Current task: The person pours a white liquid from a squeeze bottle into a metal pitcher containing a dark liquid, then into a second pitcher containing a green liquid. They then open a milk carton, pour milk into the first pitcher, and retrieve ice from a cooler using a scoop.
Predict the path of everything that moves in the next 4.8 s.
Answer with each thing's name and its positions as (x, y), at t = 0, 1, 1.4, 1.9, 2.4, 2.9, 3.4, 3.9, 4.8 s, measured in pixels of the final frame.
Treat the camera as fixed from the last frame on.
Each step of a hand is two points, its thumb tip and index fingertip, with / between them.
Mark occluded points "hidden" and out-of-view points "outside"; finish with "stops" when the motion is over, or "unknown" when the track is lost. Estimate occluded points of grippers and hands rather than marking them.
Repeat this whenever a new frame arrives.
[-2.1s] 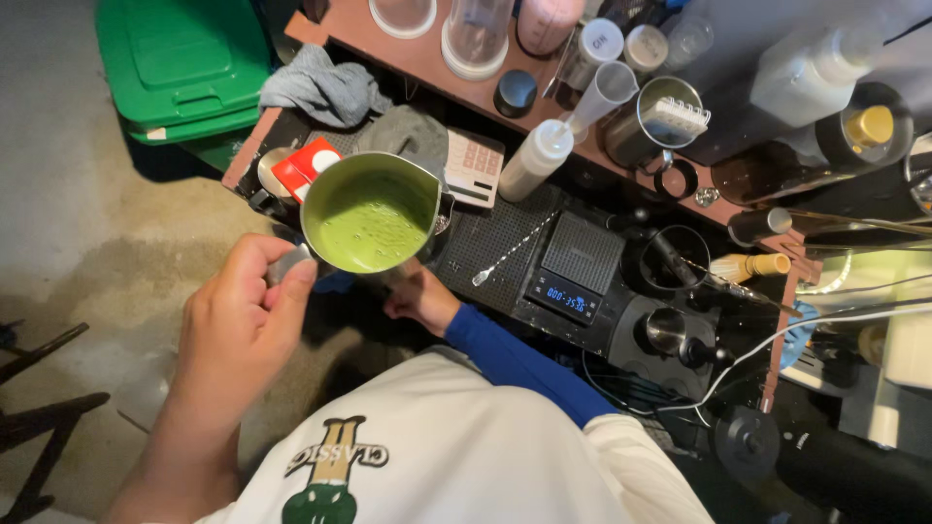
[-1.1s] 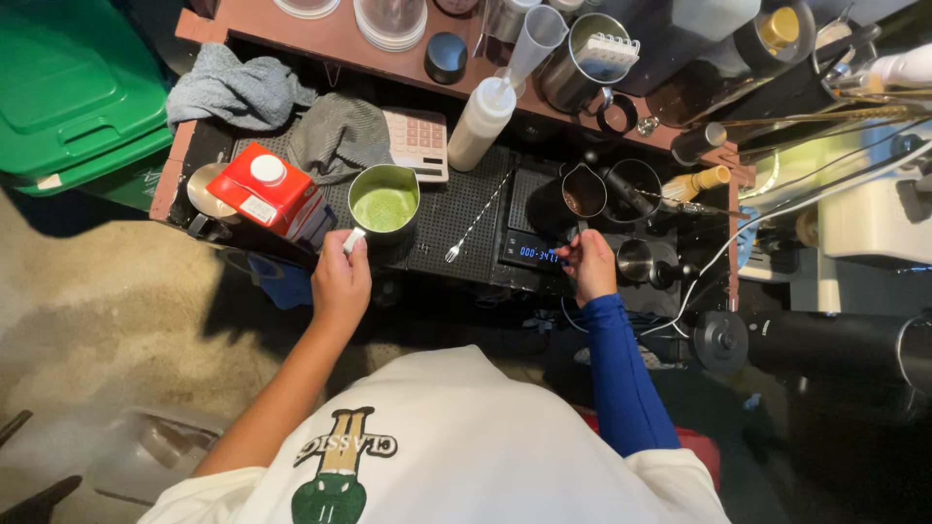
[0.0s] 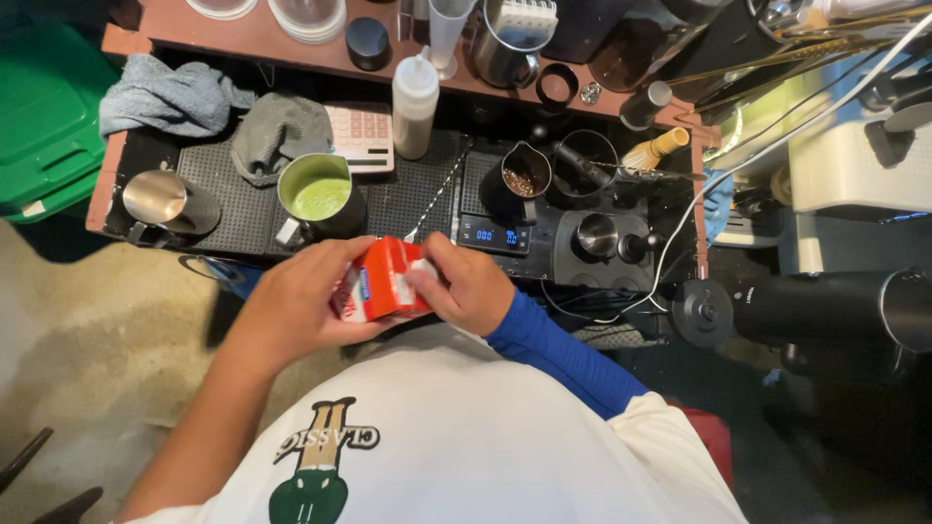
red, white and blue milk carton: (379, 281) (552, 144) (559, 115) (575, 95) (572, 92) (544, 105) (539, 100) (541, 101) (547, 106)
white screw cap: (421, 272) (616, 202) (617, 197) (609, 176) (597, 175) (584, 174) stops
left hand: (386, 322)/(366, 240) (513, 192)/(515, 121) (515, 185)/(528, 127) (520, 178)/(535, 143) (567, 179)/(592, 138) (457, 154)/(469, 146) (459, 157)/(486, 151) (465, 154)/(489, 147) (476, 150)/(495, 139)
right hand: (423, 277)/(430, 266) (606, 216)/(616, 193) (611, 204)/(607, 190) (575, 176)/(575, 144) (538, 194)/(542, 156) (540, 195)/(545, 145) (541, 191)/(547, 144) stops

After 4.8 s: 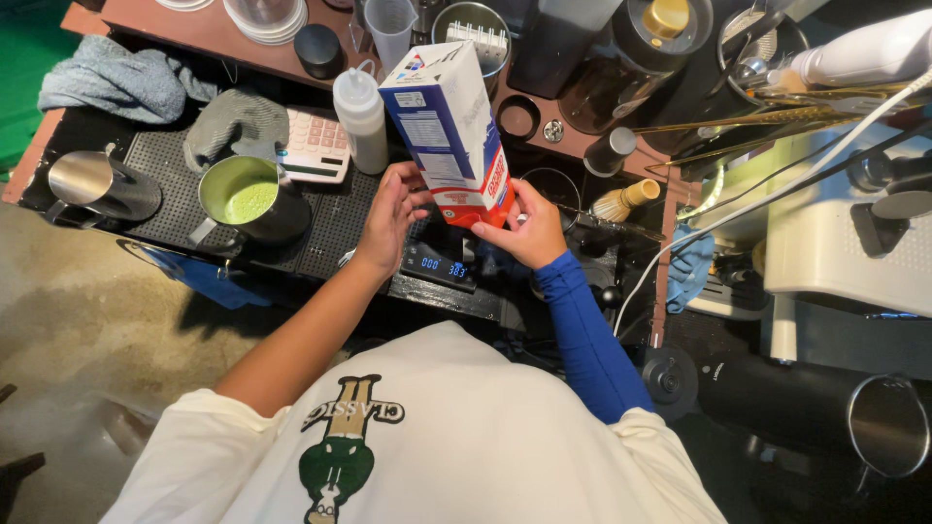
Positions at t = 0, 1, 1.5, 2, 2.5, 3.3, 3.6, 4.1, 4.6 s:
red, white and blue milk carton: (450, 138) (427, 135) (425, 144) (423, 141) (425, 145) (419, 141) (413, 145) (410, 143) (427, 153)
white screw cap: (521, 220) hidden hidden hidden hidden hidden hidden hidden (568, 235)
left hand: (394, 176)/(426, 167) (450, 199)/(426, 144) (447, 205)/(425, 157) (447, 202)/(422, 150) (447, 204)/(425, 154) (442, 198)/(422, 150) (435, 196)/(420, 158) (432, 193)/(426, 164) (446, 207)/(438, 168)
right hand: (473, 229)/(494, 181) (529, 188)/(522, 171) (526, 197)/(515, 180) (528, 194)/(517, 172) (526, 201)/(517, 177) (527, 199)/(523, 168) (535, 202)/(533, 174) (528, 199)/(522, 169) (576, 199)/(554, 175)

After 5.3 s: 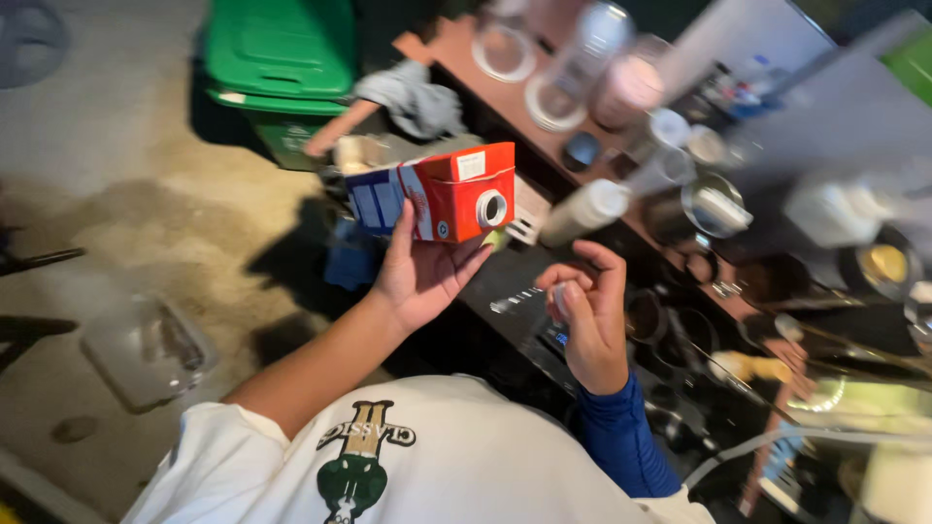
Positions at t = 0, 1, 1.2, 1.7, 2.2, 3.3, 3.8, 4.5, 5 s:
red, white and blue milk carton: (434, 195) (35, 143) (64, 50) (327, 109) (308, 112) (325, 53) stops
white screw cap: (561, 298) outside outside hidden hidden hidden hidden hidden hidden
red, white and blue milk carton: hidden outside outside outside outside outside outside outside (125, 201)
white screw cap: hidden outside outside outside outside outside outside outside (155, 190)
green trash bin lid: (281, 47) (281, 47) (281, 47) (281, 47) outside (317, 5) stops
left hand: (401, 201)/(463, 198) outside/(47, 119) (19, 25)/(94, 55) (290, 100)/(293, 107) outside/(279, 2) (87, 110)/(97, 103) outside outside (151, 253)/(179, 188)
right hand: (569, 288)/(577, 252) (0, 58)/outside outside (296, 83)/(349, 85) (308, 91)/(328, 116) (102, 139)/(114, 136) outside outside (146, 237)/(172, 192)

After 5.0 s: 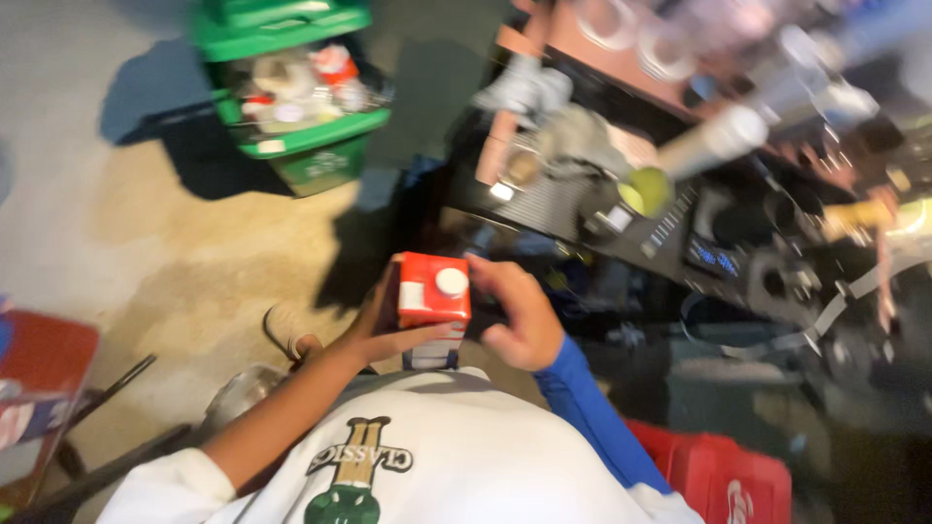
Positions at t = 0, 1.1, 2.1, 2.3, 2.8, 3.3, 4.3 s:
red, white and blue milk carton: (434, 301) (644, 267) (782, 315) (789, 313) (830, 287) (840, 258) (808, 206)
white screw cap: (451, 281) (665, 209) stops
white pull-ring seal: hidden (642, 278) (784, 310) (812, 317) (855, 294) (856, 263) (872, 247)
left hand: (451, 335)/(433, 269) (628, 306)/(630, 254) (768, 351)/(770, 305) (772, 349)/(774, 301) (798, 329)/(807, 270) (807, 299)/(807, 240) (786, 241)/(776, 193)
right hand: (473, 324)/(473, 277) (667, 224)/(678, 218) (806, 338)/(814, 334) (821, 334)/(835, 329) (873, 314)/(893, 303) (863, 285)/(879, 275) (883, 249)/(876, 257)

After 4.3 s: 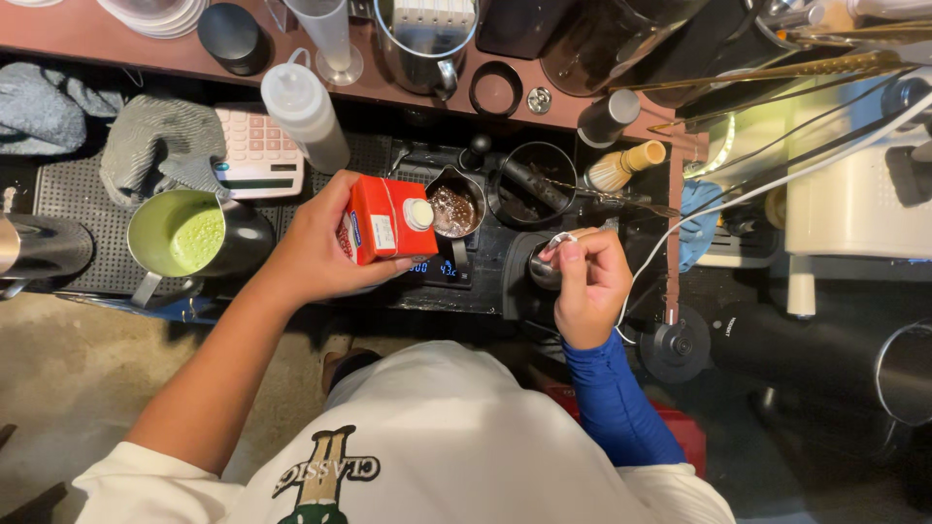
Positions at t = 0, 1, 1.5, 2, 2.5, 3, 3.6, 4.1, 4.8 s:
red, white and blue milk carton: (382, 223) (385, 217) (385, 215) (386, 213) (387, 212) (237, 211) outside outside (393, 226)
white pull-ring seal: (559, 242) (572, 236) (578, 240) (581, 238) (579, 235) (554, 206) (419, 207) (533, 203) (634, 250)
left hand: (407, 266)/(377, 194) (409, 257)/(379, 195) (412, 255)/(377, 197) (412, 254)/(375, 196) (413, 254)/(380, 193) (298, 278)/(197, 155) outside (88, 209)/outside (422, 269)/(397, 197)
right hand: (570, 244)/(569, 255) (578, 238)/(579, 246) (582, 240)/(583, 250) (584, 239)/(585, 249) (581, 239)/(583, 245) (552, 218)/(555, 216) (427, 218)/(426, 210) (541, 219)/(542, 214) (639, 263)/(638, 256)

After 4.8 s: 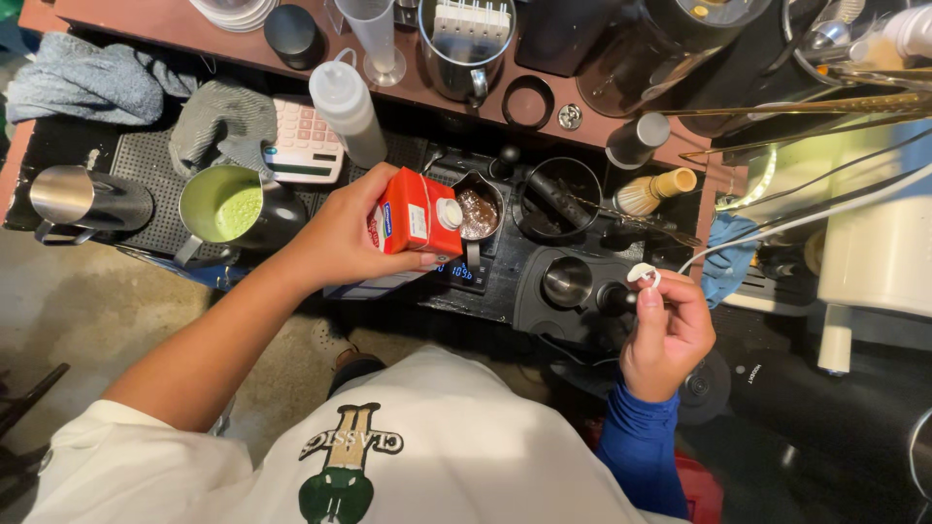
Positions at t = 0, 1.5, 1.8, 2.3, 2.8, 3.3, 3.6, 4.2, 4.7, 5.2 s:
red, white and blue milk carton: (408, 221) outside outside outside outside (97, 244) (142, 197) (109, 71) (103, 75) (91, 77)
white screw cap: (325, 223) (325, 223) hidden hidden hidden (329, 212) (83, 162) outside outside outside
white pull-ring seal: (644, 275) (230, 333) (130, 347) hidden hidden hidden hidden hidden hidden hidden
left hand: (429, 265)/(416, 195) (21, 421)/outside outside outside outside (135, 276)/(67, 209) (173, 237)/(114, 165) (132, 125)/(105, 37) (100, 125)/(108, 47) (80, 127)/(95, 50)
right hand: (648, 288)/(647, 282) (252, 329)/(242, 326) (138, 339)/(142, 341) (19, 215)/(37, 180) (296, 322)/(310, 323) (364, 217)/(364, 196) (208, 187)/(190, 152) (120, 74)/(118, 47) (83, 74)/(114, 62) (37, 81)/(62, 50)

